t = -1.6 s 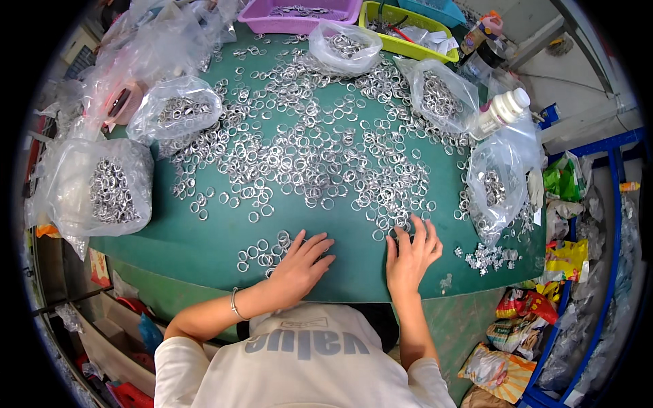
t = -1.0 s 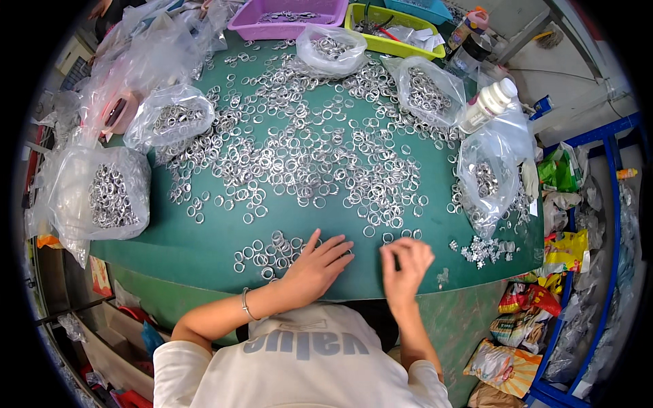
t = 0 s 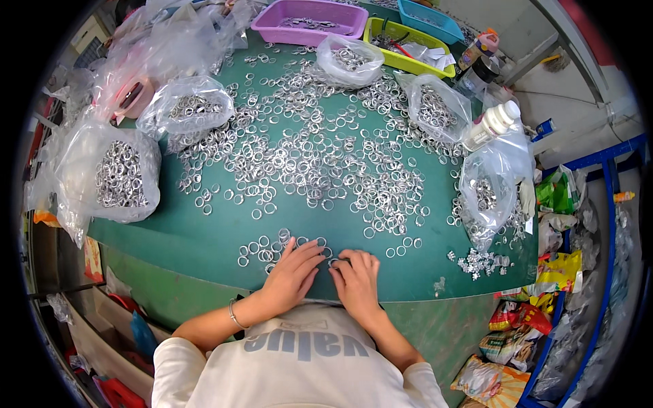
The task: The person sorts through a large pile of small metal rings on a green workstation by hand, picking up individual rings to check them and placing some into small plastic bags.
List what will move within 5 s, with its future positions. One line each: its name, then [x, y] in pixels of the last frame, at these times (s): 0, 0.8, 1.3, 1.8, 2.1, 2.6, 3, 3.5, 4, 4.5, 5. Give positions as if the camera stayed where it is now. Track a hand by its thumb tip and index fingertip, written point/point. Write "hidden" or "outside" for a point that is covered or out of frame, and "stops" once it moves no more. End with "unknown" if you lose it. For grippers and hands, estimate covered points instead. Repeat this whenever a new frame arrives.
handful of metal rings: [281, 252] [283, 255] [284, 255] [282, 253] [282, 253] [285, 254] [287, 263] [297, 294] [293, 300] [289, 298] [287, 307]
left hand: [313, 274]/[324, 258] [327, 299]/[336, 290] [291, 291]/[315, 296] [287, 276]/[311, 280] [299, 280]/[321, 285] [296, 277]/[322, 287] [292, 274]/[322, 287] [288, 275]/[306, 280] [286, 280]/[302, 284] [284, 276]/[305, 283] [293, 288]/[302, 292]
right hand: [339, 267]/[342, 263] [374, 211]/[384, 190] [312, 270]/[305, 245] [309, 314]/[298, 295] [298, 307]/[283, 296] [294, 252]/[288, 234] [293, 271]/[281, 244] [305, 319]/[293, 302] [297, 319]/[282, 305] [278, 305]/[263, 283] [290, 328]/[275, 318]

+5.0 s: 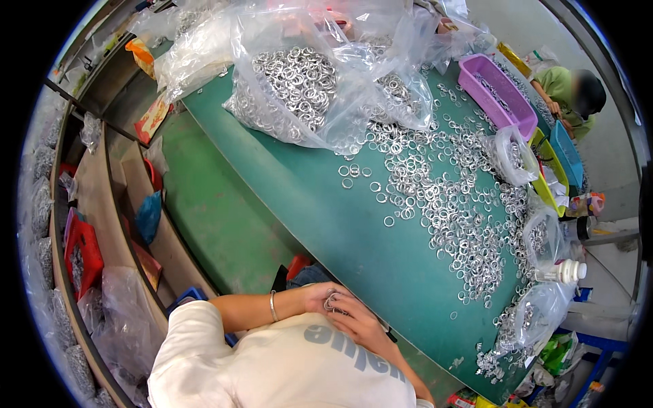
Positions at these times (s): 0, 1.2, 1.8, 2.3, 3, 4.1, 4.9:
handful of metal rings: [333, 303] [502, 160] hidden hidden hidden hidden hidden
left hand: [351, 292]/[357, 301] [506, 147]/[509, 148] [500, 142]/[492, 127] [516, 124]/[514, 120] [516, 146]/[508, 142] [430, 216]/[452, 205] [392, 248]/[418, 240]
right hand: [335, 325]/[331, 310] [421, 286]/[431, 279] [460, 265]/[483, 252] [524, 179]/[523, 182] [524, 169]/[524, 173] [438, 234]/[462, 211] [427, 277]/[432, 261]

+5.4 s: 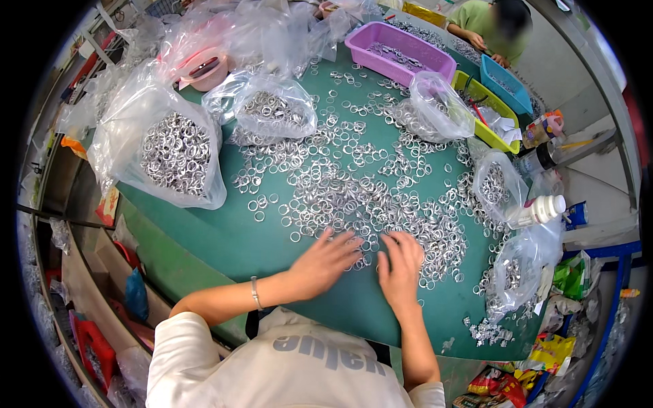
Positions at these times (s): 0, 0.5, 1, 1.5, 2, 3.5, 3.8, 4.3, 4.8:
small handful of metal rings: hidden hidden [375, 279] [375, 279] [375, 279] [348, 288] [348, 288] [349, 300] [342, 300]
left hand: [333, 263]/[352, 248] [357, 219]/[375, 199] [335, 278]/[358, 267] [305, 251]/[327, 240] [349, 248]/[365, 237] [336, 294]/[346, 278] [323, 280]/[333, 262] [339, 314]/[353, 305] [338, 313]/[349, 305]
right hand: [385, 257]/[385, 241] [386, 224]/[396, 204] [382, 272]/[385, 257] [393, 255]/[399, 252] [391, 243]/[395, 235] [366, 292]/[366, 281] [374, 297]/[377, 285] [385, 281]/[396, 271] [336, 250]/[338, 222]

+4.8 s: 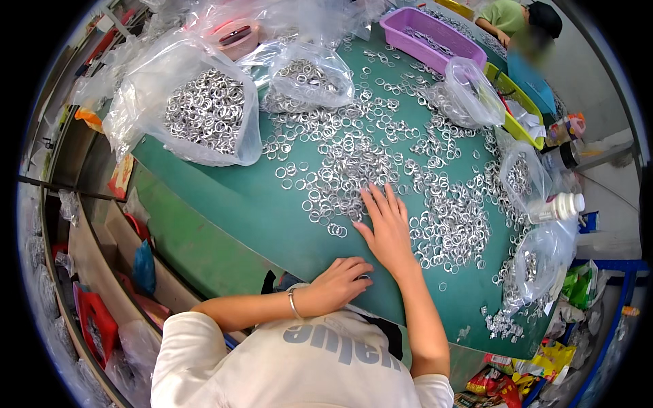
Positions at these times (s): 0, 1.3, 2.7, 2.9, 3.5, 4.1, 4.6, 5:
left hand: [358, 292]/[369, 283] [338, 219]/[343, 205] [335, 177]/[339, 167] [338, 197]/[339, 191] [327, 199]/[340, 174] [370, 213]/[381, 189] [330, 239]/[345, 213] [326, 242]/[336, 221]
right hand: [359, 225]/[364, 197] [367, 218]/[371, 212] [359, 191]/[359, 173] [384, 204]/[385, 187] [402, 193]/[414, 172] [421, 203]/[424, 191] [388, 250]/[390, 229] [376, 243]/[376, 223]

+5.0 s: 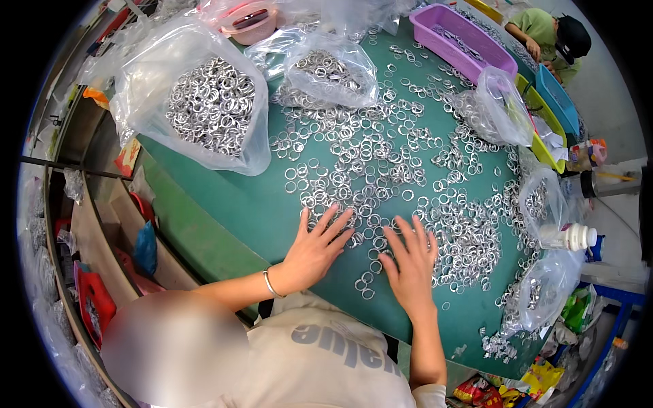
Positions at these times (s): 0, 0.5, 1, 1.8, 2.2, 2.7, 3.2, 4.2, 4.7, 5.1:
small handful of metal rings: [365, 286] [365, 286] [365, 286] [365, 296] [377, 296] [375, 296] [375, 296] [375, 296] hidden hidden
left hand: [334, 248]/[347, 228] [322, 229]/[330, 211] [330, 223]/[333, 212] [356, 301]/[375, 286] [362, 307]/[384, 301] [388, 262]/[415, 247] [400, 248]/[420, 231] [395, 276]/[412, 267] [373, 313]/[392, 301] [373, 306]/[386, 296]
right hand: [386, 256]/[389, 235] [370, 251]/[374, 239] [367, 250]/[369, 238] [374, 300]/[374, 286] [402, 273]/[423, 255] [419, 260]/[430, 244] [466, 239]/[470, 238] [403, 295]/[409, 292] [452, 267]/[458, 262] [441, 281]/[446, 279]

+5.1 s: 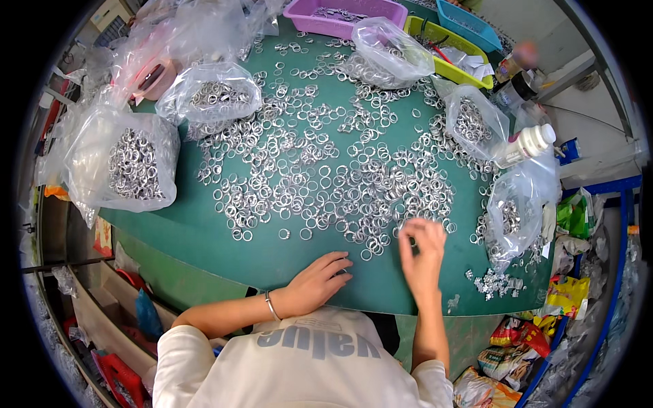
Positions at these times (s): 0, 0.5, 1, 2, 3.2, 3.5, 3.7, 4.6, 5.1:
small handful of metal rings: hidden hidden [350, 271] hidden [318, 297] [327, 289] [337, 289] [320, 246] [310, 219]
left hand: [341, 288]/[350, 274] [355, 282]/[364, 268] [345, 281]/[350, 272] [328, 293]/[337, 291] [334, 284]/[345, 278] [343, 275]/[354, 275] [353, 271]/[367, 268] [340, 217]/[343, 207] [327, 195]/[325, 211]
right hand: [397, 240]/[401, 236] [380, 258]/[380, 248] [384, 258]/[381, 244] [331, 281]/[324, 251] [334, 240]/[339, 216] [436, 201]/[440, 194] [429, 213]/[433, 209] [385, 224]/[387, 209] [359, 223]/[363, 213]

